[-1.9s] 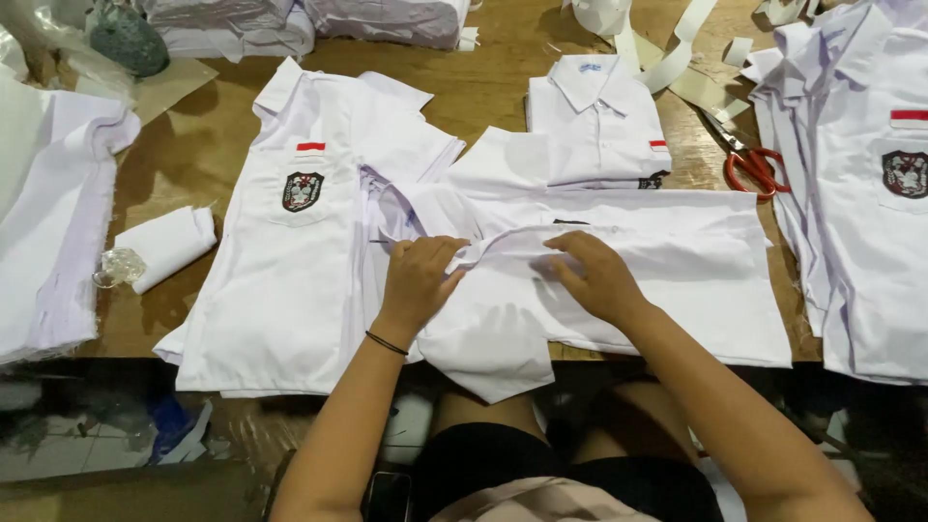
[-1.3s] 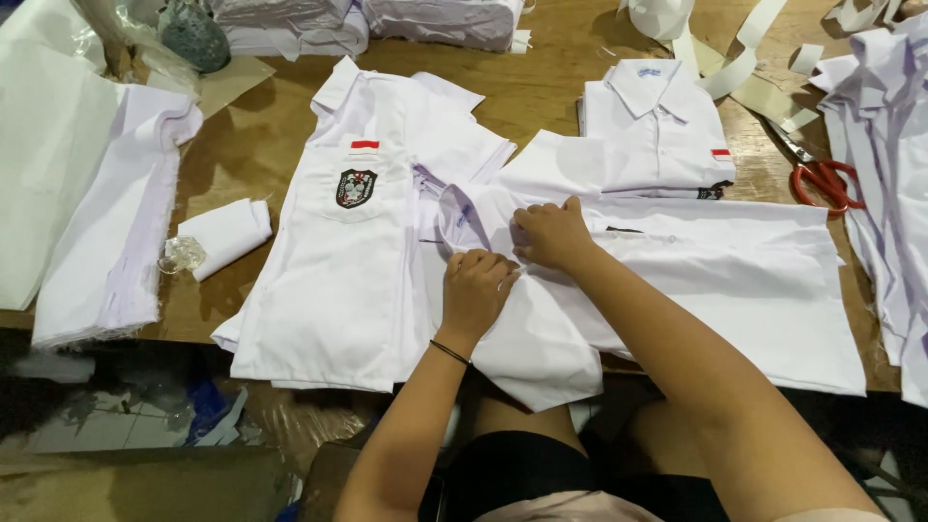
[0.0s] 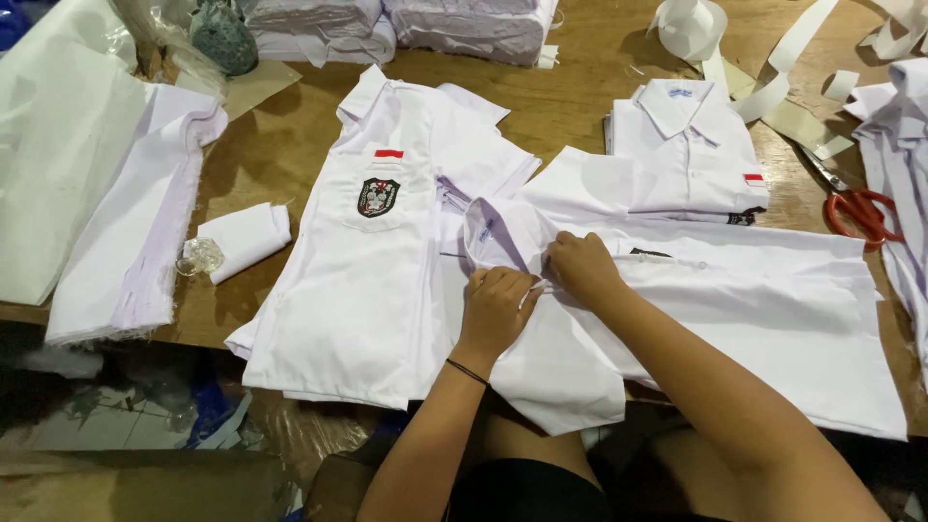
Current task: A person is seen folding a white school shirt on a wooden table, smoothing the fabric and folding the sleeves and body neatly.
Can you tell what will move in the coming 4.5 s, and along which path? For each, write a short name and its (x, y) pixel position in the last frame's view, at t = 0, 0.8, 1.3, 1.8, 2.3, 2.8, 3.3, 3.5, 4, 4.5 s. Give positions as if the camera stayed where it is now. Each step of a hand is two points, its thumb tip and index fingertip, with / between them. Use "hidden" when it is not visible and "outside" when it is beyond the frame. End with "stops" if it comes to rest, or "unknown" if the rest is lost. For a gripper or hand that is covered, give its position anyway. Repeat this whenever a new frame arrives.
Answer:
left hand: (540, 289)/(535, 282) (547, 257)/(542, 256) (544, 269)/(537, 266) (550, 267)/(540, 264) (556, 265)/(546, 264) (555, 272)/(544, 272) (545, 272)/(541, 265) stops
right hand: (557, 267)/(559, 261) (545, 251)/(555, 250) (549, 261)/(553, 263) (551, 257)/(551, 260) (551, 259)/(551, 261) (553, 265)/(549, 263) (553, 264)/(551, 255) (555, 260)/(562, 247) (552, 261)/(564, 248) (540, 273)/(553, 254)

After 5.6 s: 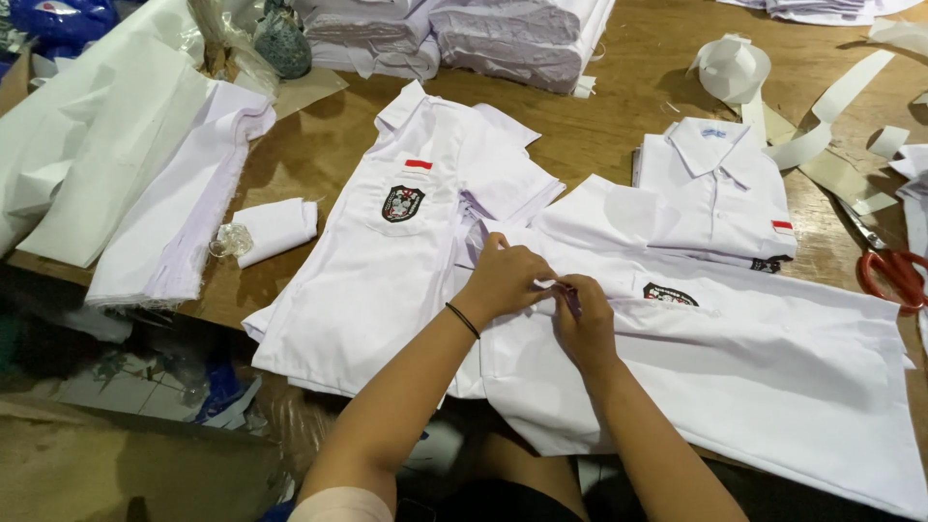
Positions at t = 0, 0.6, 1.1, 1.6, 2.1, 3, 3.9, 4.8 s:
white school shirt with pocket badge: (664, 328) (663, 325) (661, 321) (656, 312) (653, 299) (662, 295) stops
left hand: (554, 291)/(549, 280) (534, 290)/(543, 281) (541, 286)/(545, 280) (540, 283)/(548, 278) (533, 280)/(543, 280) (551, 273)/(549, 281) stops
right hand: (556, 289)/(560, 283) (548, 288)/(561, 282) (550, 288)/(558, 273) (553, 285)/(558, 282) (556, 278)/(561, 282) (568, 275)/(568, 280) stops

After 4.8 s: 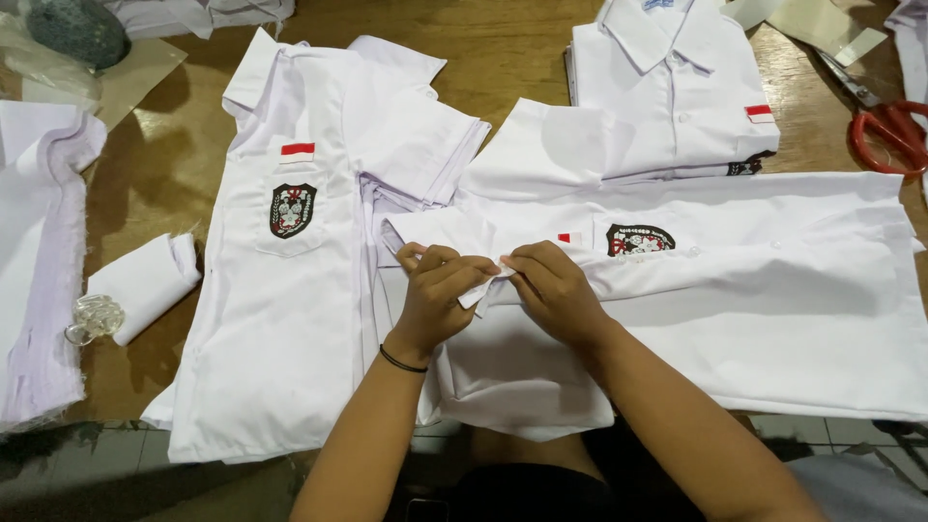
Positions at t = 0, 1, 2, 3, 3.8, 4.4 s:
white school shirt with pocket badge: (635, 271) (644, 291) stops
left hand: (488, 271)/(487, 286) (445, 269)/(479, 280) (539, 304)/(549, 302) (558, 286)/(551, 285) (567, 297)/(545, 289) (564, 289)/(541, 282)
right hand: (508, 267)/(505, 263) (587, 282)/(588, 274) (574, 280)/(567, 266) (567, 281)/(569, 276) (571, 276)/(574, 273) (567, 284)/(567, 280)

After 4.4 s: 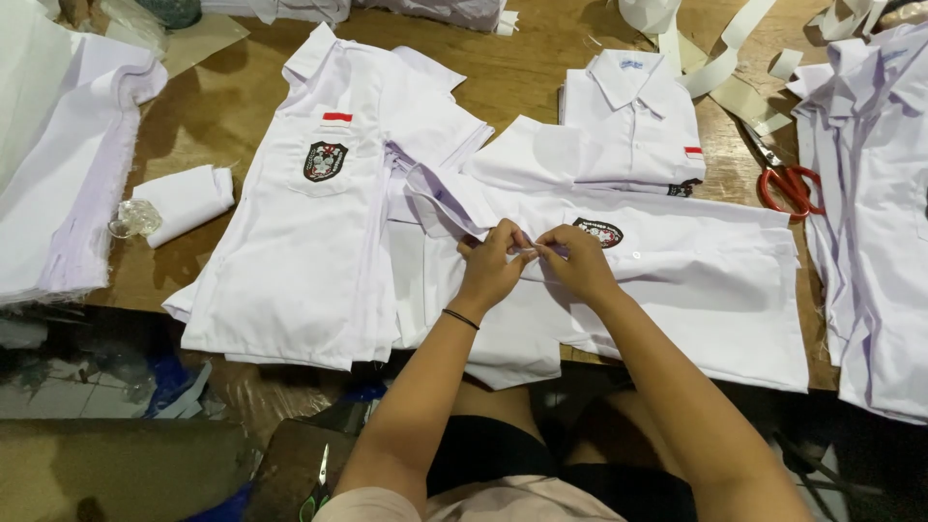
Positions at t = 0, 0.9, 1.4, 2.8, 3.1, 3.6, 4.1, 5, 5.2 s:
left hand: (535, 253)/(518, 246) (531, 257)/(526, 247) (533, 255)/(528, 247) (535, 246)/(526, 246) (532, 241)/(530, 249) (520, 241)/(527, 253) (522, 240)/(531, 247) (535, 241)/(534, 249) (532, 241)/(529, 251)

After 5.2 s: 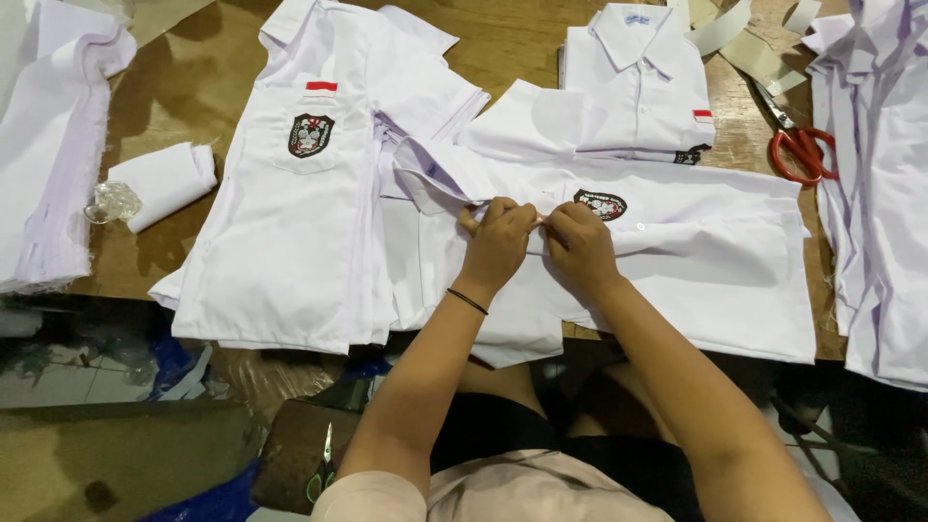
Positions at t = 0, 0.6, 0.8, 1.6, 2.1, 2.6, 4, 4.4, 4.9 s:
left hand: (532, 217)/(529, 227) (516, 226)/(523, 233) (501, 225)/(513, 224) (427, 215)/(445, 186) (405, 215)/(432, 196) (587, 251)/(597, 230) (576, 268)/(588, 260) (581, 252)/(584, 240) (584, 252)/(584, 246)
right hand: (546, 226)/(548, 231) (625, 235)/(626, 224) (709, 226)/(716, 219) (792, 220)/(795, 234) (802, 252)/(815, 262) (671, 227)/(659, 216) (602, 220)/(597, 208) (602, 238)/(603, 235) (588, 249)/(597, 241)

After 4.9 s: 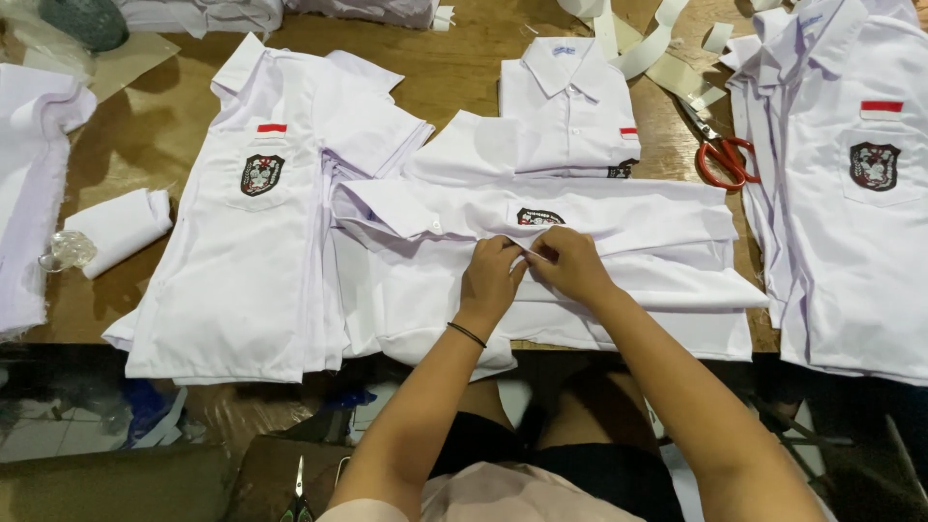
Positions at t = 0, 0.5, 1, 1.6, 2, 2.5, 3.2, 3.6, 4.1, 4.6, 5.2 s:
left hand: (523, 263)/(522, 258) (524, 257)/(523, 259) (524, 260)/(522, 259) (527, 255)/(528, 249) (526, 259)/(529, 260) (530, 261)/(535, 267) (539, 260)/(537, 270) (534, 258)/(532, 265) (558, 272)/(560, 265) (589, 254)/(584, 251) (595, 263)/(586, 264)
right hand: (529, 260)/(537, 253) (533, 257)/(538, 253) (532, 261)/(536, 251) (539, 257)/(542, 252) (540, 260)/(541, 261) (544, 259)/(544, 261) (549, 257)/(547, 259) (544, 262)/(543, 259) (600, 273)/(605, 263) (594, 266)/(600, 258) (589, 276)/(595, 270)

